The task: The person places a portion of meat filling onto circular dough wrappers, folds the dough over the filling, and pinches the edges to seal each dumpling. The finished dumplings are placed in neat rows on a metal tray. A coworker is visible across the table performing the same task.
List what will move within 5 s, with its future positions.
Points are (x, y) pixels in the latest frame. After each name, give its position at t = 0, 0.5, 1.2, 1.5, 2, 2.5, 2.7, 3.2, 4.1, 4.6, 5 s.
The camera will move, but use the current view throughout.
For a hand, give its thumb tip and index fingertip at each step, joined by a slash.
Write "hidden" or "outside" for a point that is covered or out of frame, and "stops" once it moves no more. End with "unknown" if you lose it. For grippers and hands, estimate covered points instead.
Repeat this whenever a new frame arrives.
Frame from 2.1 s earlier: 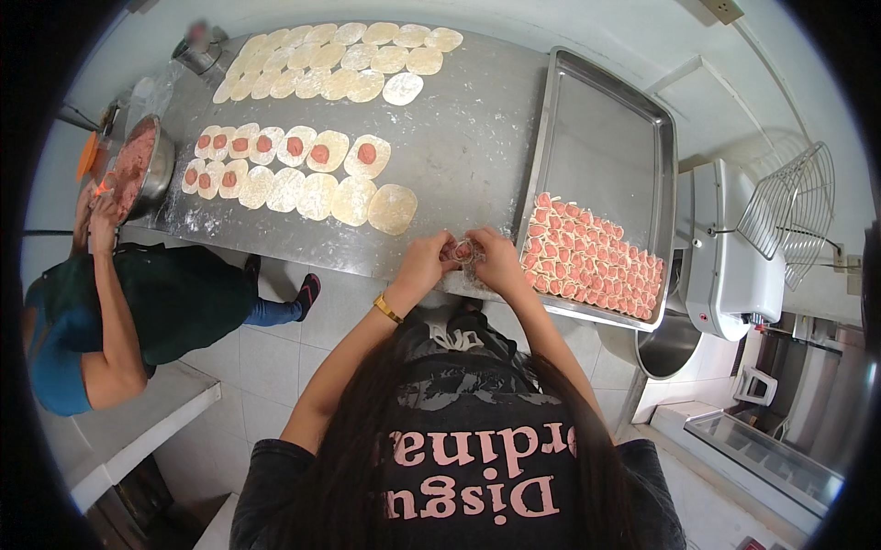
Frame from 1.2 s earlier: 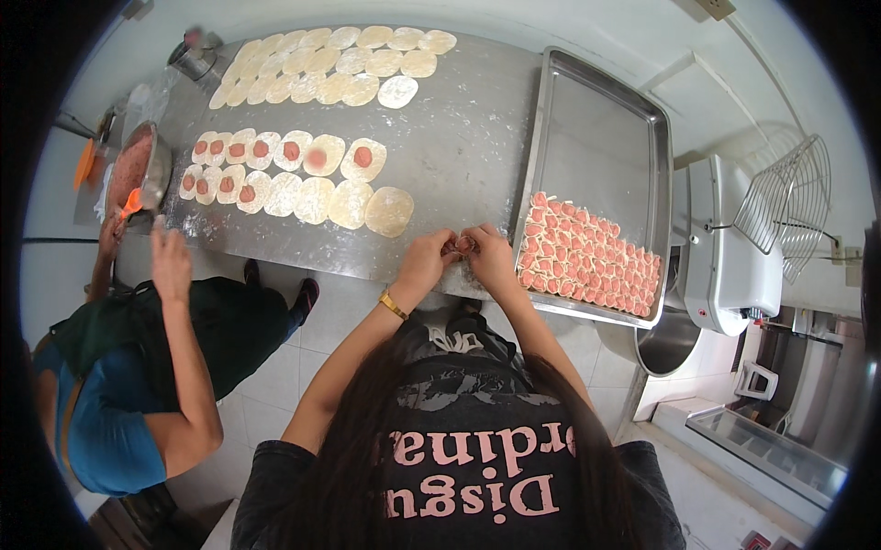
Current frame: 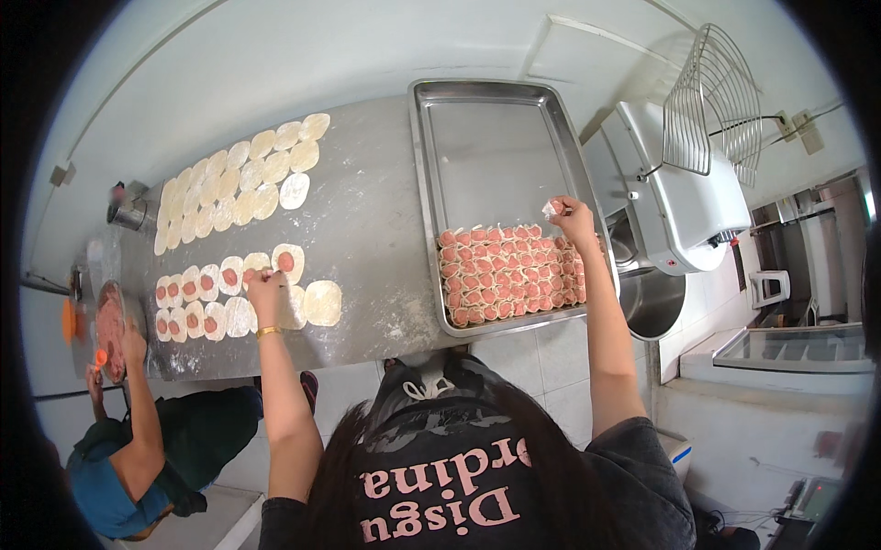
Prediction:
open-topped meat dumpling: (555, 208) (543, 227) (554, 232) (556, 232) hidden hidden hidden hidden hidden hidden hidden
round dough wrapper with meat filling: (286, 263) (294, 256) (341, 279) (348, 284) (364, 286) (361, 294) (371, 303) (367, 298) (381, 313) (387, 312) (389, 310)
left hand: (277, 272)/(274, 275) (274, 264)/(279, 257) (320, 285)/(327, 278) (328, 291)/(332, 284) (334, 292)/(345, 282) (339, 298)/(342, 287) (351, 310)/(355, 295) (354, 306)/(354, 300) (381, 324)/(375, 316) (391, 320)/(383, 303) (392, 322)/(383, 309)
right hand: (551, 219)/(552, 201) (548, 231)/(540, 222) (556, 232)/(545, 223) (558, 232)/(545, 223) (428, 259)/(424, 241) (372, 289)/(369, 291) (380, 300)/(380, 298) (376, 296)/(377, 287) (395, 307)/(387, 291) (400, 307)/(392, 300) (399, 307)/(390, 301)

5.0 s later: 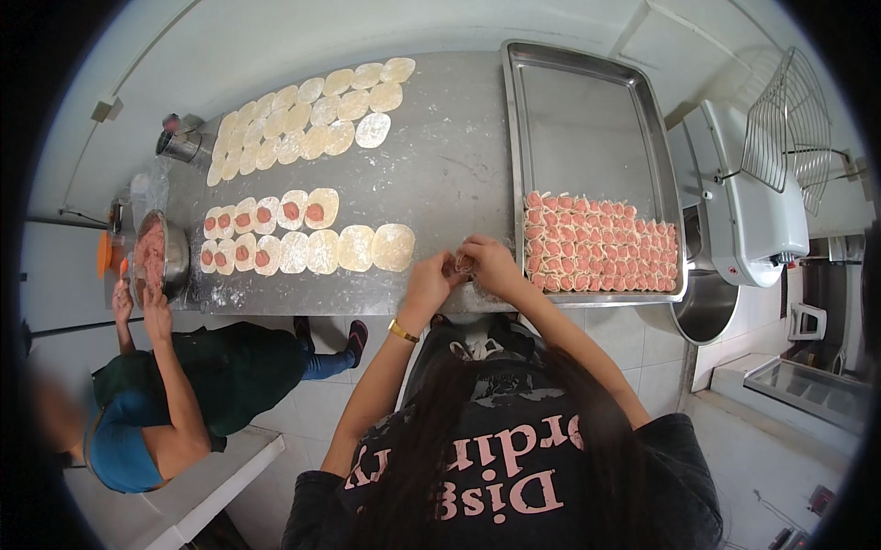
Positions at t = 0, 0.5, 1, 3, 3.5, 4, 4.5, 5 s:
round dough wrapper with meat filling: (461, 264) (460, 264) (463, 264) (644, 205) (630, 211) (640, 208) (640, 215) hidden
round dough wrapper with meat filling: (319, 209) (319, 209) (319, 209) (314, 213) (335, 203) (419, 217) (431, 232) (464, 236)
left hand: (461, 276)/(453, 262) (458, 275)/(451, 264) (460, 272)/(453, 262) (301, 219)/(303, 219) (315, 212)/(318, 205) (395, 226)/(397, 221) (409, 238)/(413, 227) (441, 241)/(450, 224)
right hand: (471, 263)/(463, 254) (471, 263)/(464, 258) (473, 263)/(465, 254) (643, 212)/(641, 195) (637, 218)/(628, 204) (642, 210)/(626, 192) (649, 215)/(632, 203) (501, 219)/(489, 218)

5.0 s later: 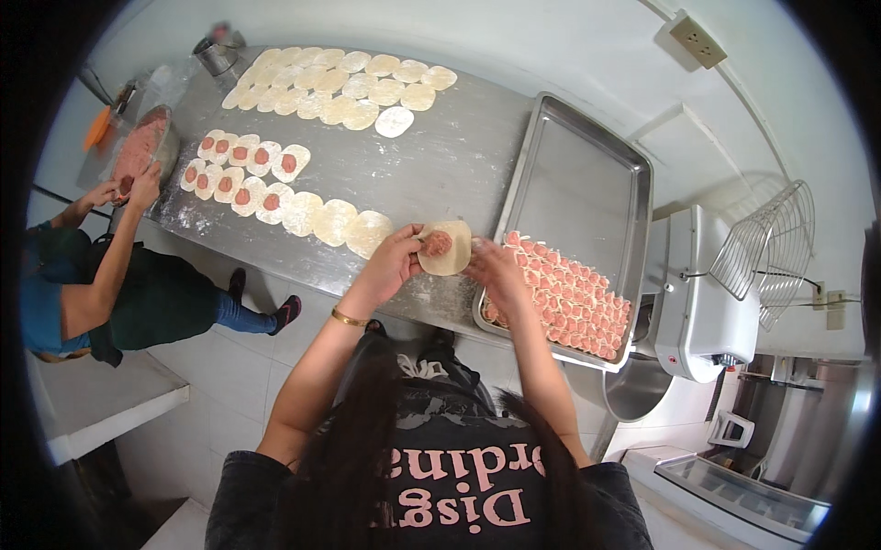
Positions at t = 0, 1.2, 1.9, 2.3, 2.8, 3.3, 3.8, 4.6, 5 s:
round dough wrapper with meat filling: (442, 246) (423, 269) (421, 280) (424, 284) (425, 283) (424, 281) (428, 279) (434, 262) (432, 267)
left hand: (420, 243)/(433, 231) (409, 276)/(410, 265) (421, 291)/(418, 276) (426, 295)/(417, 281) (424, 294)/(419, 278) (422, 290)/(419, 275) (427, 289)/(423, 277) (429, 274)/(428, 262) (404, 254)/(398, 245)
right hand: (478, 244)/(467, 240) (439, 282)/(441, 269) (439, 284)/(433, 267) (435, 286)/(433, 278) (441, 287)/(436, 278) (439, 286)/(434, 276) (442, 285)/(437, 271) (447, 271)/(441, 256) (443, 273)/(434, 259)

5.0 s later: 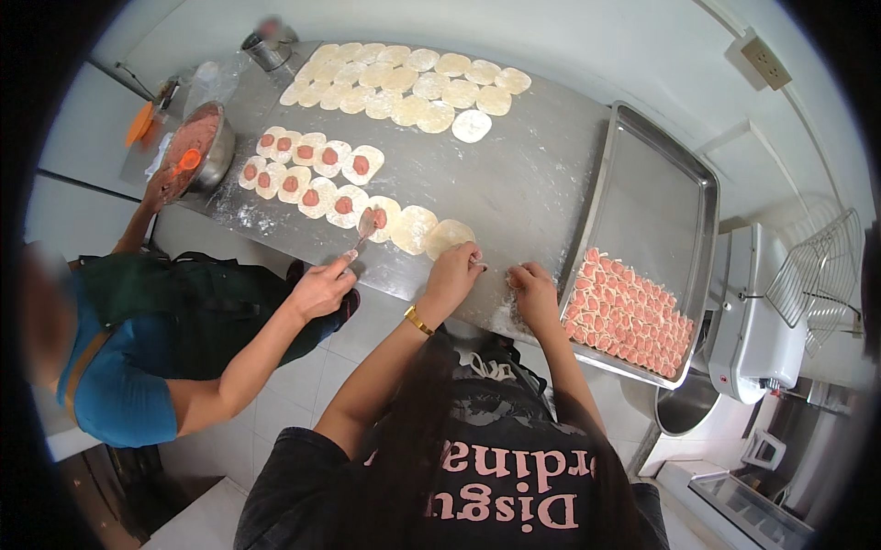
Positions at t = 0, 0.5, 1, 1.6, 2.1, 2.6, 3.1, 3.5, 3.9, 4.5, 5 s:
round dough wrapper with meat filling: (513, 280) (603, 281) (689, 297) (667, 300) (670, 303) (665, 299) hidden hidden hidden hidden hidden
round dough wrapper with meat filling: (362, 165) (362, 165) (353, 157) (436, 185) (507, 240) (501, 249) (522, 258) (504, 272) (502, 272) (508, 266) (507, 280)
left hand: (484, 265)/(478, 255) (345, 171)/(333, 159) (331, 151)/(334, 151) (383, 182)/(395, 176) (461, 230)/(470, 226) (455, 237)/(463, 230) (485, 248)/(497, 241) (489, 263)/(495, 261) (485, 273)/(490, 265) (492, 265)/(493, 259) (494, 287)/(493, 276)
right hand: (521, 285)/(512, 270) (593, 297)/(602, 271) (685, 303)/(692, 289) (668, 307)/(666, 294) (675, 312)/(670, 295) (669, 306)/(664, 290) (663, 276)/(667, 261) (522, 263)/(519, 259) (514, 278)/(512, 268) (515, 278)/(516, 266) (518, 289)/(518, 270)

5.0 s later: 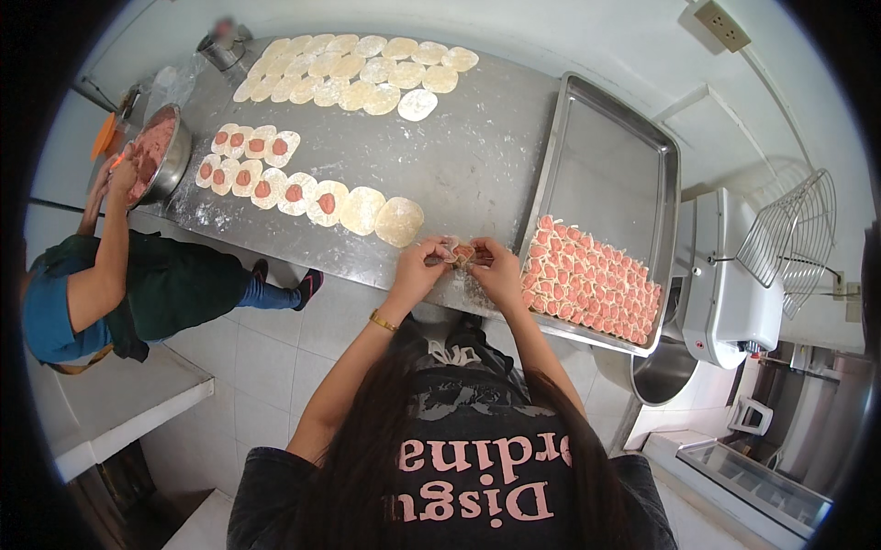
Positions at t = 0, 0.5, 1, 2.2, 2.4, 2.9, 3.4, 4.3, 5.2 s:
round dough wrapper with meat filling: (458, 253) (460, 264) (459, 265) (459, 259) (463, 258) (462, 263) (551, 274) (639, 266) (644, 273)
round dough wrapper with meat filling: (282, 147) (282, 147) (282, 147) (282, 147) (282, 147) (282, 147) (282, 147) (320, 160) (417, 200)
left hand: (448, 262)/(446, 251) (456, 272)/(453, 254) (455, 274)/(450, 260) (455, 267)/(451, 257) (453, 264)/(449, 253) (363, 201)/(361, 196) (272, 155)/(265, 154) (295, 160)/(310, 152) (390, 193)/(400, 190)
right hand: (472, 263)/(471, 244) (475, 264)/(469, 253) (466, 265)/(464, 259) (471, 264)/(463, 247) (475, 262)/(470, 248) (463, 267)/(457, 256) (548, 286)/(552, 261) (638, 274)/(638, 260) (645, 276)/(639, 266)

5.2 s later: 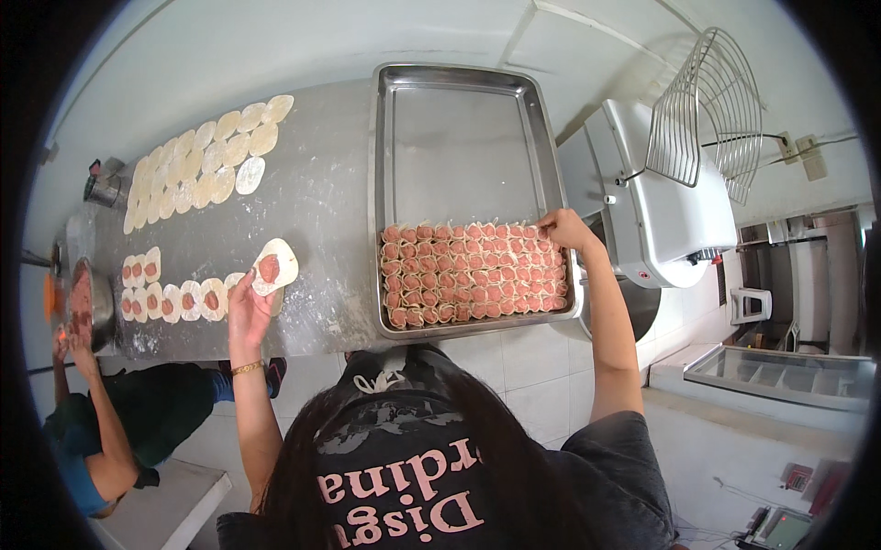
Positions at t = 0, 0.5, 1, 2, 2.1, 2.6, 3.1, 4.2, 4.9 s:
round dough wrapper with meat filling: (274, 267) (285, 277) (284, 273) (327, 295) (328, 295) (323, 290) (334, 305) (332, 309) (329, 309)
left hand: (247, 273)/(257, 265) (260, 281)/(272, 269) (258, 275)/(272, 261) (309, 308)/(312, 290) (315, 309)/(314, 290) (308, 308)/(306, 297) (325, 318)/(320, 311) stops
right hand: (546, 232)/(537, 224) (541, 230)/(535, 228) (541, 229)/(536, 232) (343, 296)/(338, 287) (339, 300)/(334, 290) (338, 302)/(334, 289) (348, 311)/(335, 288) (344, 309)/(335, 302) (341, 310)/(331, 302)

